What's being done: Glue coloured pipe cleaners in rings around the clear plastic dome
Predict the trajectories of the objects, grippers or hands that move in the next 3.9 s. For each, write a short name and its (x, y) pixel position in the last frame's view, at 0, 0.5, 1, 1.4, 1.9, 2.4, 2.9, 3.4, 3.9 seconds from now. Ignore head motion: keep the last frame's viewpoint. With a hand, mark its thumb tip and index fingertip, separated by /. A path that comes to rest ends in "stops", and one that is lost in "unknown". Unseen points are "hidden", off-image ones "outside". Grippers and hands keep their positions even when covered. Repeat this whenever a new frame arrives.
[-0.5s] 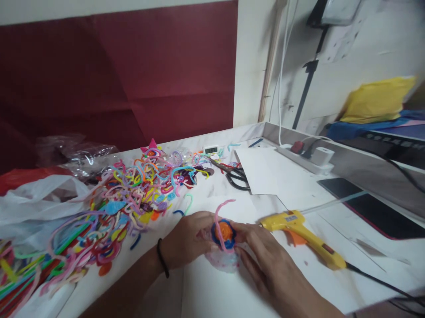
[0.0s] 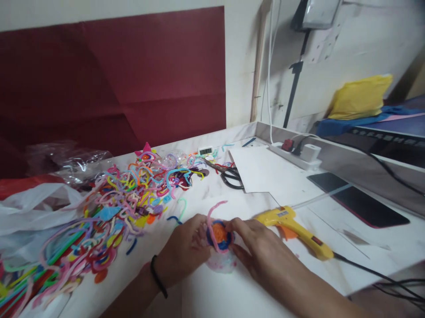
long light pink pipe cleaner: (211, 226) (209, 228) (207, 229) (201, 232) (194, 233) (192, 234) (194, 236) (198, 216) (198, 211)
right hand: (237, 241)/(227, 239) (237, 236)/(230, 240) (235, 237)/(230, 239) (235, 236)/(231, 241) (234, 235)/(232, 243) (233, 238)/(231, 240) (232, 233)/(231, 237) (228, 236)/(228, 236) (233, 235)/(227, 237)

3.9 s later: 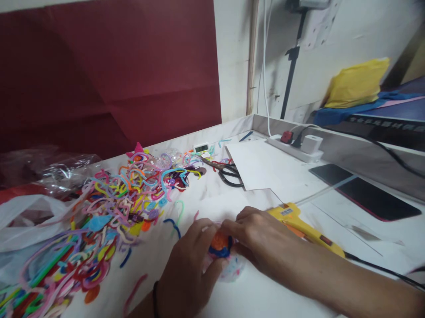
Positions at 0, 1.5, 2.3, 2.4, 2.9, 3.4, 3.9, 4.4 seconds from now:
left hand: (223, 256)/(223, 230) (218, 255)/(226, 236) (219, 253)/(226, 237) (219, 254)/(225, 239) (217, 254)/(220, 230) (221, 252)/(225, 230) (225, 252)/(234, 233) (223, 248)/(228, 227)
right hand: (236, 242)/(228, 245) (232, 231)/(225, 233) (231, 227)/(224, 232) (234, 228)/(226, 233) (261, 270)/(250, 272) (310, 242)/(295, 235) (237, 272)/(237, 246) (238, 258)/(231, 238)

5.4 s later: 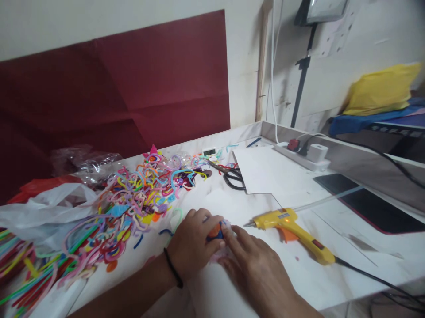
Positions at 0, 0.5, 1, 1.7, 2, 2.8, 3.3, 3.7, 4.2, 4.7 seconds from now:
left hand: (219, 239)/(225, 221) (213, 241)/(222, 221) (209, 237)/(221, 222) (211, 240)/(219, 224) (208, 242)/(217, 225) (206, 248)/(214, 225) (205, 243)/(213, 224) (204, 246)/(213, 223) (206, 239)/(214, 224) (204, 233)/(213, 223)
right hand: (224, 255)/(223, 229) (222, 251)/(224, 229) (222, 244)/(221, 231) (222, 237)/(219, 231) (223, 237)/(217, 231) (221, 237)/(217, 230) (223, 240)/(217, 229) (224, 244)/(218, 229) (216, 240)/(216, 230) (216, 240)/(216, 230)

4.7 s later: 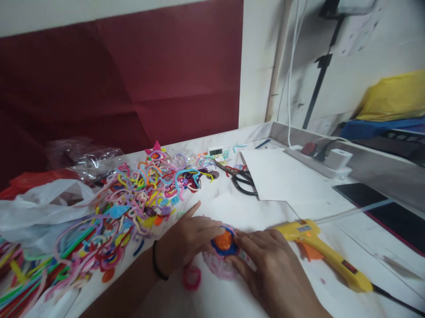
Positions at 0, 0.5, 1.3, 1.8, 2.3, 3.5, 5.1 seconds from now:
long light pink pipe cleaner: hidden (196, 244) (194, 243) (191, 253) (202, 260) (200, 262) (205, 266)
magenta looped pipe cleaner: (192, 276) (191, 280) (204, 289) (213, 296) (224, 305) outside (132, 281)
short dark blue pipe cleaner: hidden (172, 243) hidden hidden (198, 267) (162, 227) (162, 227)
mint green pipe cleaner: hidden (183, 232) (192, 227) stops
left hand: (218, 247)/(227, 234) (190, 264)/(182, 200) (225, 290)/(222, 233) unknown
right hand: (230, 254)/(229, 242) (232, 253)/(231, 246) (234, 252)/(226, 240) (226, 250)/(220, 238) (229, 251)/(222, 236) (229, 249)/(222, 233) (231, 248)/(223, 230)

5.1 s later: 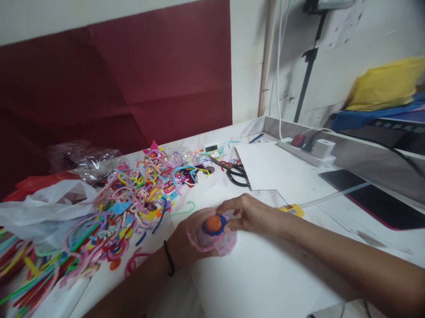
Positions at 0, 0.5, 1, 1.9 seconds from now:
long light pink pipe cleaner: (201, 248) (201, 248) (204, 250) (239, 246)
left hand: (224, 250)/(218, 216) (224, 253)/(219, 213) (218, 248)/(215, 210) (220, 262)/(218, 216)
right hand: (223, 232)/(216, 217) (229, 235)/(216, 217) (233, 243)/(226, 220) (279, 225)/(270, 223)

